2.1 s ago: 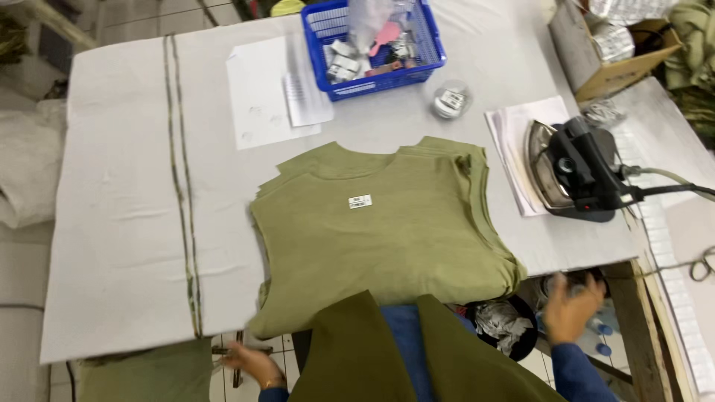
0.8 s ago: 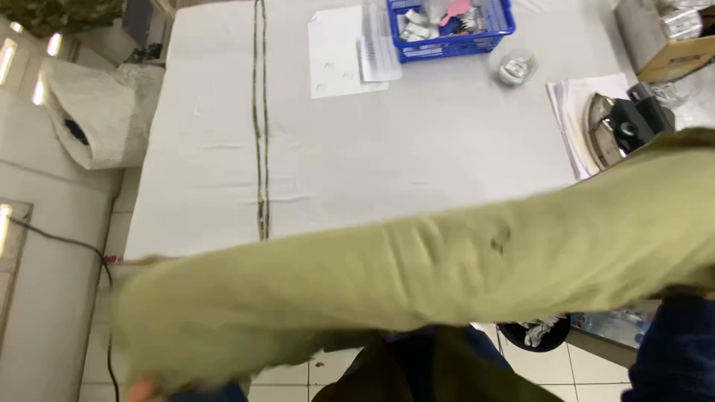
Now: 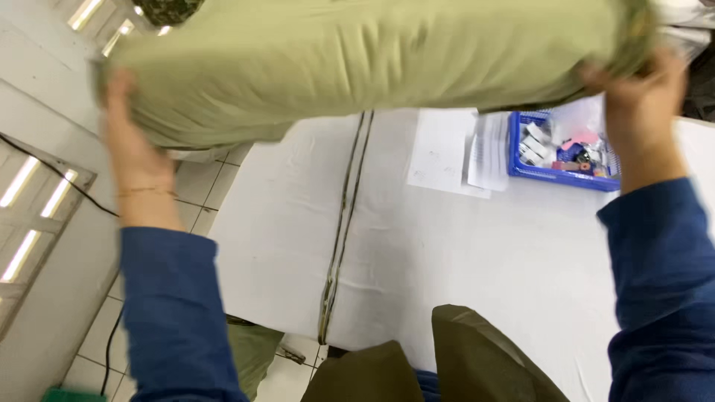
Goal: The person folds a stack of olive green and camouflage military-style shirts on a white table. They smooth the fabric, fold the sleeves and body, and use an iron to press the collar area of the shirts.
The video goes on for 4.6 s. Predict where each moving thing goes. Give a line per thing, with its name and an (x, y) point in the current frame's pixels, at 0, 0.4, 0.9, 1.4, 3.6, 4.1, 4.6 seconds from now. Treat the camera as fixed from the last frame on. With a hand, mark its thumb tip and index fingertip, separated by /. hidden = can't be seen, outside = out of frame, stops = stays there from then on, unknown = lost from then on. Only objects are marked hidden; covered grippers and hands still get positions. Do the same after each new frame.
olive shirt stack with white label: (374, 56) (360, 154) (353, 151) stops
unlabeled olive and camouflage shirt stack: (248, 355) (248, 355) (189, 397) (191, 397) hidden (705, 381) (523, 390)
left hand: (127, 77)/(135, 68) (260, 248)/(242, 238) outside outside unknown
right hand: (577, 71)/(602, 39) (457, 223)/(473, 201) (287, 384)/(277, 365) (228, 342)/(257, 304) unknown

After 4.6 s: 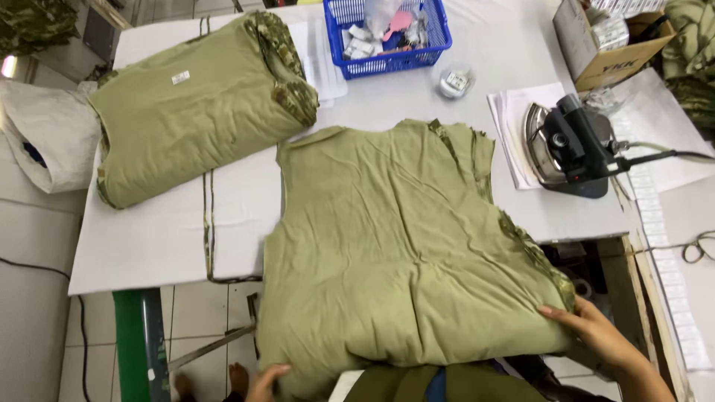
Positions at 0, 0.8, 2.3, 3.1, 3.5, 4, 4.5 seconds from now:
unlabeled olive and camouflage shirt stack: (402, 257) (388, 204) (387, 188) stops
left hand: (295, 397)/(297, 366) (322, 280)/(315, 263) (333, 145)/(324, 152) stops
right hand: (544, 314)/(538, 299) (460, 278)/(473, 262) (419, 143)/(433, 137) stops

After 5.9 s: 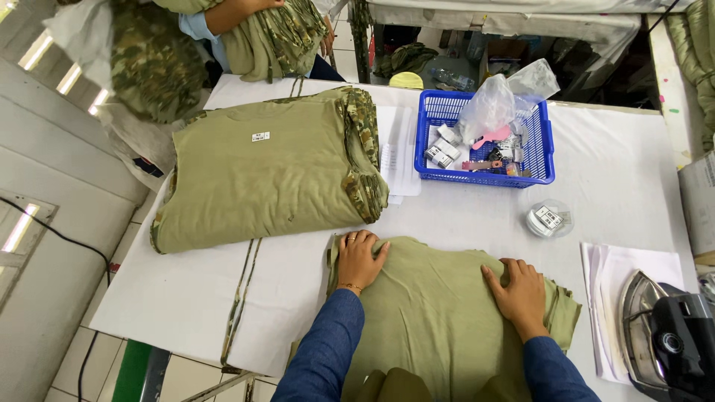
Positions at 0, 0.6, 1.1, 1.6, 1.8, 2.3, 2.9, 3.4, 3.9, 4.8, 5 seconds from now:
left hand: (388, 251)/(378, 251) (388, 253)/(379, 252) (389, 252)/(379, 252) (390, 250)/(380, 251) (390, 249)/(379, 250) (389, 248)/(378, 248) (389, 248)/(378, 249) (388, 248)/(378, 249) (383, 210)/(369, 192) (386, 261)/(382, 243) (386, 262)/(382, 243)

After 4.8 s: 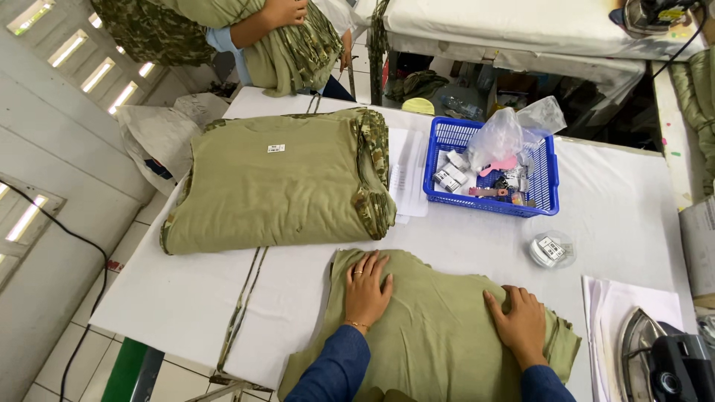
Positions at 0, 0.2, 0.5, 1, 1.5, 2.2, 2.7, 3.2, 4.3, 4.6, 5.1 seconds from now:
unlabeled olive and camouflage shirt stack: (431, 333) (432, 334) (431, 333) (431, 334) (430, 334) (438, 341) (439, 319) (439, 322) (441, 326) (430, 337) (441, 337)
right hand: (487, 301)/(503, 296) (487, 301)/(503, 295) (488, 300)/(504, 294) (487, 300)/(504, 295) (488, 299)/(504, 294) (490, 300)/(505, 296) (487, 297)/(501, 295) (489, 297)/(503, 299) (488, 297)/(502, 295) (486, 296)/(500, 292) (644, 335)/(675, 317)

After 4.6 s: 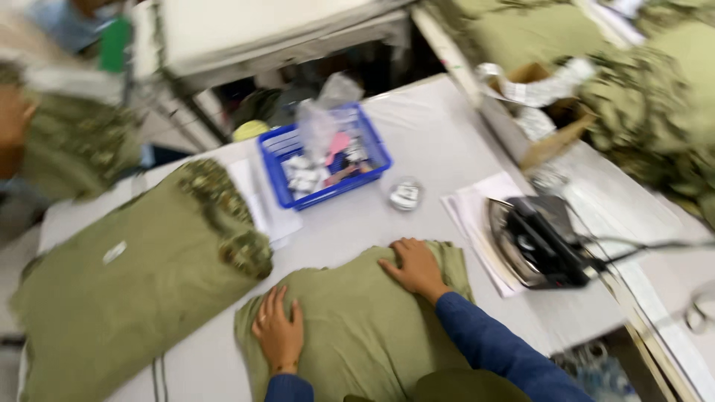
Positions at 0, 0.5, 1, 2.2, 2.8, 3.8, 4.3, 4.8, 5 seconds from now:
unlabeled olive and camouflage shirt stack: (357, 329) (365, 323) (359, 323) (356, 322) (359, 312) (359, 366) (366, 364) (367, 379) (378, 362)
left hand: (297, 308)/(286, 293) (299, 304)/(288, 290) (297, 305)/(286, 290) (314, 314)/(298, 293) (299, 298)/(280, 283) outside/(308, 401) outside/(304, 388) outside/(299, 397) outside/(300, 398)
right hand: (380, 266)/(391, 254) (495, 222)/(505, 197) (515, 210)/(539, 213) (384, 300)/(379, 267) (385, 263)/(397, 246) unknown

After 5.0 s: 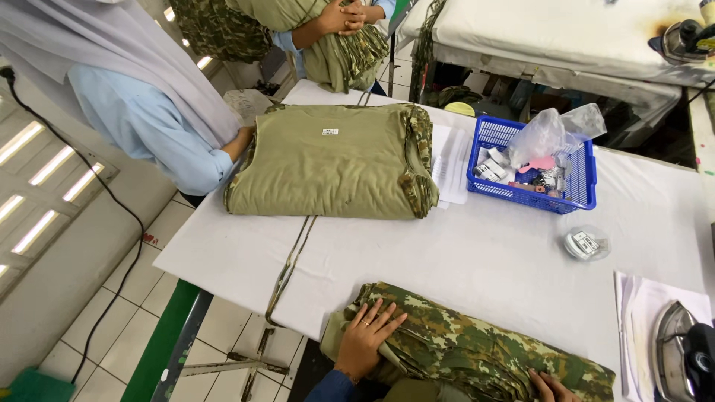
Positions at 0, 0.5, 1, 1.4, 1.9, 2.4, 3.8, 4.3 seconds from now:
unlabeled olive and camouflage shirt stack: (464, 349) (465, 354) (465, 363) (463, 357) (463, 362) (471, 373) (476, 364) (481, 358)
left hand: (373, 336)/(405, 317) (367, 341)/(402, 329) (373, 366)/(395, 353) (440, 344)/(446, 321) (442, 336)/(446, 317) (443, 361)/(455, 329) (445, 352)/(445, 350) (450, 340)/(447, 338)
right hand: (526, 391)/(527, 371) outside/(535, 391) (533, 399)/(549, 370) (498, 365)/(506, 342) (501, 359)/(506, 340) (462, 386)/(466, 349) (462, 355)/(471, 349) (457, 351)/(468, 346)

